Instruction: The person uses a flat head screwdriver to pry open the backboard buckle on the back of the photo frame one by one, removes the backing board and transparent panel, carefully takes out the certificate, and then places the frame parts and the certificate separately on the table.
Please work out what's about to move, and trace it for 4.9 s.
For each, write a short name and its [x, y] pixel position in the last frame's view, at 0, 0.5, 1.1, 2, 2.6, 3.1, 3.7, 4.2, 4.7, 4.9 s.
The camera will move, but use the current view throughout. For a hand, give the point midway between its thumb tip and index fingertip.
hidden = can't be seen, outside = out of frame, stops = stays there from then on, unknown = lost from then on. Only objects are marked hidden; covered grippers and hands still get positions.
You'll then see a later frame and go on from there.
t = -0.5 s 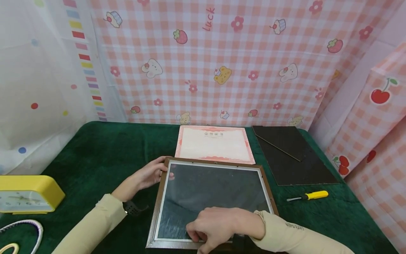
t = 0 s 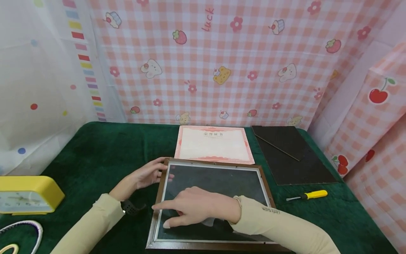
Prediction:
transparent panel: [213, 198] [214, 197] [232, 186] [285, 171] [307, 182] [301, 176] [279, 149] [246, 144] [200, 141] [186, 141]
left hand: [171, 161] [171, 163] [170, 165] [171, 168] [171, 168] [169, 166] [168, 177] [164, 212] [163, 225] [163, 225]
right hand: [163, 213] [164, 205] [195, 173] [276, 132] [352, 126] [371, 129] [327, 138] [283, 141] [245, 134] [230, 132]

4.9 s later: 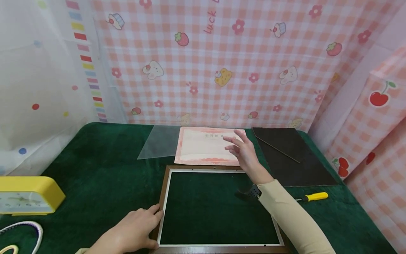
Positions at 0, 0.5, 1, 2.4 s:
transparent panel: [188, 142] [158, 144] [141, 145] [127, 148]
right hand: [231, 133] [197, 136] [178, 141] [161, 148]

